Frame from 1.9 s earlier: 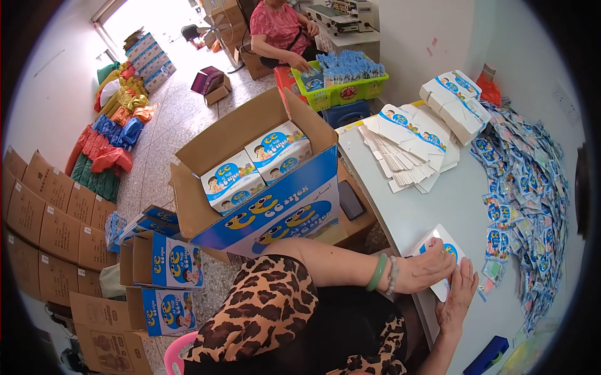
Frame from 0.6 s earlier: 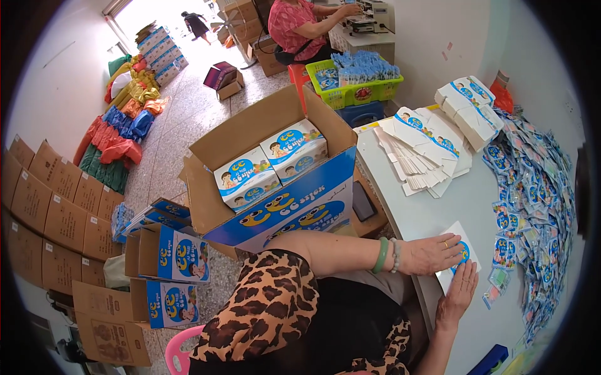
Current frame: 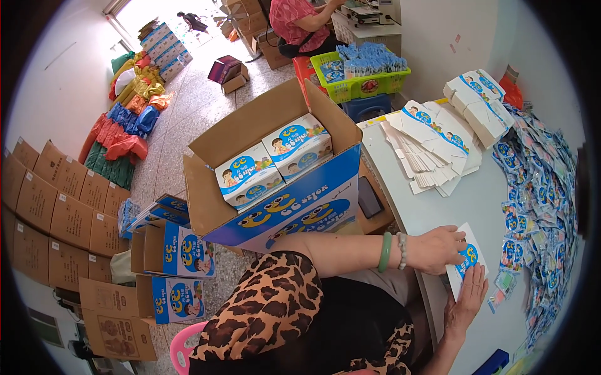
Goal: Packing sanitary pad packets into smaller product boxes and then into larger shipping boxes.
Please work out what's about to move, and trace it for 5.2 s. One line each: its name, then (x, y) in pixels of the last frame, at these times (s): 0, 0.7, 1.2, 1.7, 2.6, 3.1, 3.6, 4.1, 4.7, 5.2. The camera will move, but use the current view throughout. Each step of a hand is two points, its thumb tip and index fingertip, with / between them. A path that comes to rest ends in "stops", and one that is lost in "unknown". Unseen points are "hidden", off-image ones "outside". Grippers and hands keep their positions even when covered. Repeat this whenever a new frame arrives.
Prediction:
left hand: (439, 269)/(453, 261) (444, 267)/(461, 262) (438, 263)/(458, 253) (434, 265)/(466, 246) (434, 259)/(452, 259) (431, 255)/(449, 255) (427, 251)/(445, 256) (436, 280)/(470, 259) (445, 263)/(473, 242) unknown
right hand: (458, 287)/(473, 267) (461, 292)/(467, 275) (442, 283)/(465, 260) (442, 280)/(463, 259) (448, 279)/(457, 263) (449, 279)/(457, 266) (450, 283)/(458, 267) (450, 281)/(455, 267) outside outside

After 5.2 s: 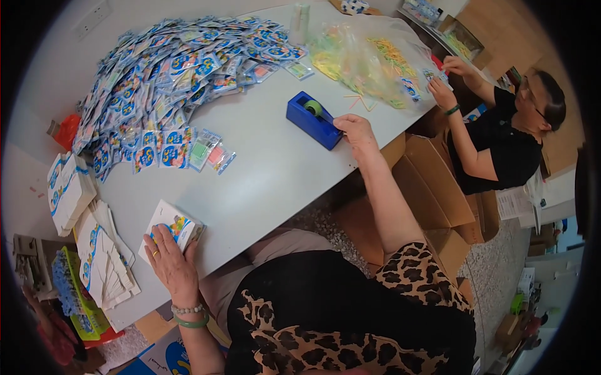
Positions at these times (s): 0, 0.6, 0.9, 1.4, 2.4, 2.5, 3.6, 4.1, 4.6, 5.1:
white and blue printed product box: (170, 233) (170, 233) (170, 232) (166, 234) (163, 232) (165, 230) (161, 233) (158, 233) (157, 231) outside
strip of clear tape: (331, 119) (332, 125) (331, 126) (327, 133) (330, 147) (335, 149) (184, 234) hidden hidden hidden
right hand: (334, 122)/(332, 124) (344, 129)/(344, 128) (339, 130)/(339, 127) (333, 133)/(331, 135) (334, 148)/(332, 145) (334, 153)/(332, 150) (184, 235)/(187, 238) (196, 222)/(193, 217) (201, 212)/(198, 207) (212, 204)/(212, 203)

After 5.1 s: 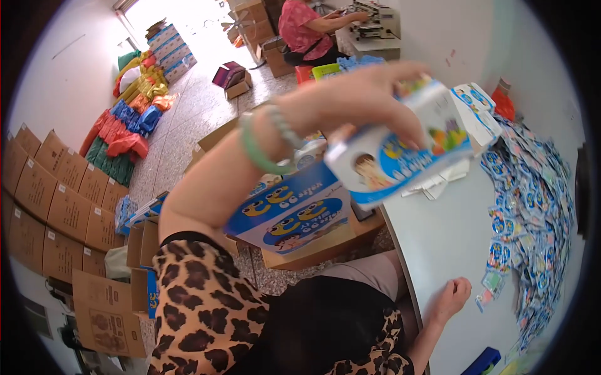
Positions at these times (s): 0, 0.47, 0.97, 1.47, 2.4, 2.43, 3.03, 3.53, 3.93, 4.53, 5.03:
white and blue printed product box: (402, 145) (285, 141) (265, 193) (262, 194) (255, 189) stops
white and blue folding product box: (423, 140) (423, 140) (423, 140) (423, 140) (423, 140) (423, 140) (418, 143) (427, 142) (449, 243) (437, 263) (436, 250)
left hand: (418, 152)/(421, 90) (292, 134)/(294, 106) (273, 196)/(291, 164) (248, 205)/(270, 183) (314, 152)/(324, 141) (336, 152)/(348, 142) (430, 185)/(429, 150) (437, 150)/(433, 148) (461, 164)/(451, 173) (457, 201)/(455, 194) (434, 224)/(431, 215)
right hand: (451, 284)/(452, 284) (459, 287)/(460, 286) (461, 288)/(462, 286) (454, 286)/(455, 284) (447, 284)/(449, 282) (448, 284)/(449, 283) (446, 281)/(447, 281) (446, 279)/(448, 279) (466, 286)/(462, 270) (439, 291)/(439, 276) (435, 291)/(434, 280)

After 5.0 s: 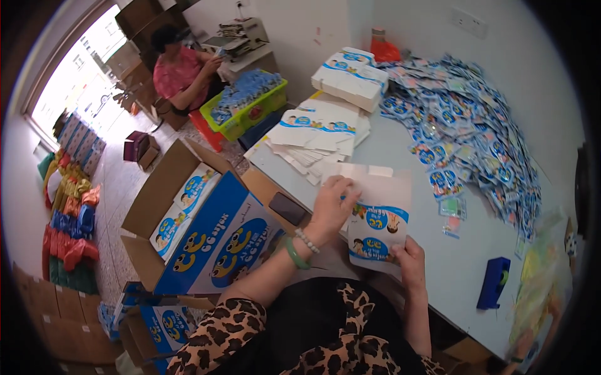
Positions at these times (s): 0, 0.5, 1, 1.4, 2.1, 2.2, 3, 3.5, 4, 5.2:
white and blue folding product box: (371, 216) (368, 225) (376, 232) (374, 235) (420, 189) (426, 190) (405, 199) (401, 198) (401, 223) (394, 228)
left hand: (358, 194)/(350, 188) (355, 211)/(351, 206) (376, 218)/(366, 211) (375, 221)/(377, 215) (379, 207)/(380, 196) (375, 206)/(376, 198) (386, 197)/(379, 185) (372, 200)/(385, 182) (366, 222)/(374, 219) (384, 209)/(384, 192)
right hand: (396, 250)/(390, 241) (390, 254)/(388, 250) (409, 248)/(416, 221) (402, 255)/(406, 233) (438, 226)/(436, 224) (440, 224)/(438, 217) (413, 246)/(420, 229) (407, 234)/(404, 226) (442, 235)/(450, 218) (401, 226)/(407, 206)

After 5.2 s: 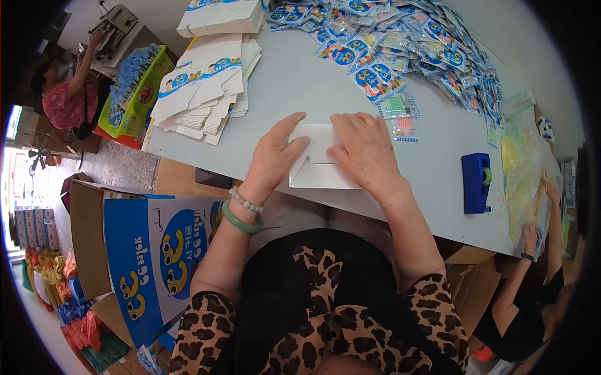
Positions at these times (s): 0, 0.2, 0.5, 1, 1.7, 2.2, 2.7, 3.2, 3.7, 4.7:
white and blue folding product box: (329, 157) (328, 159) (332, 163) (337, 182) (332, 182) (338, 188) (340, 191) (380, 130) (346, 157) (270, 97)
left hand: (307, 138)/(300, 116) (307, 141)/(298, 126) (310, 143)/(303, 135) (323, 147)/(319, 146) (312, 182)/(301, 159) (314, 175)/(307, 160) (304, 171)/(306, 164) (266, 154)/(268, 139) (311, 172)/(304, 153) (243, 132)/(234, 122)
right hand: (337, 151)/(335, 125) (346, 152)/(341, 118) (350, 158)/(340, 128) (347, 156)/(341, 150) (365, 156)/(365, 155) (361, 170)/(365, 171) (360, 171)/(356, 157) (355, 192)/(351, 186) (353, 178)/(344, 165) (402, 102)/(405, 81)

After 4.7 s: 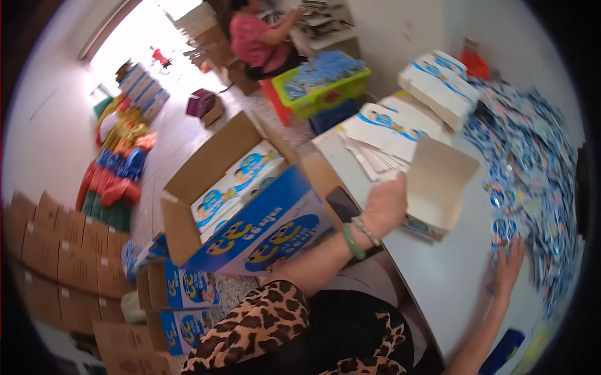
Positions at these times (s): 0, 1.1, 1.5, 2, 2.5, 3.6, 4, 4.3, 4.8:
small blue printed packet: hidden (486, 195) (463, 254) (446, 262) (429, 263) (434, 288) (412, 263) (411, 268) (418, 270)
small blue packet with green contents: hidden hidden hidden (476, 288) (476, 284) (445, 292) (414, 266) (414, 271) (421, 272)
small blue printed packet: hidden (454, 296) (454, 296) (454, 296) (454, 296) (452, 292) (451, 291) (435, 299) (451, 306)
left hand: (397, 199)/(398, 187) (423, 254)/(421, 252) (423, 259)/(420, 258) (436, 264)/(438, 258) (425, 269)/(423, 259) (440, 269)/(445, 273) (422, 259)/(429, 254) (421, 262)/(426, 255) (426, 258)/(432, 259)
right hand: (502, 252)/(514, 236) (493, 216)/(500, 200) (478, 268)/(484, 248) (474, 320)/(480, 311) (474, 305)/(485, 297) (438, 293)/(447, 280) (424, 295)/(435, 293) (426, 305)/(438, 302) (447, 301)/(451, 297)

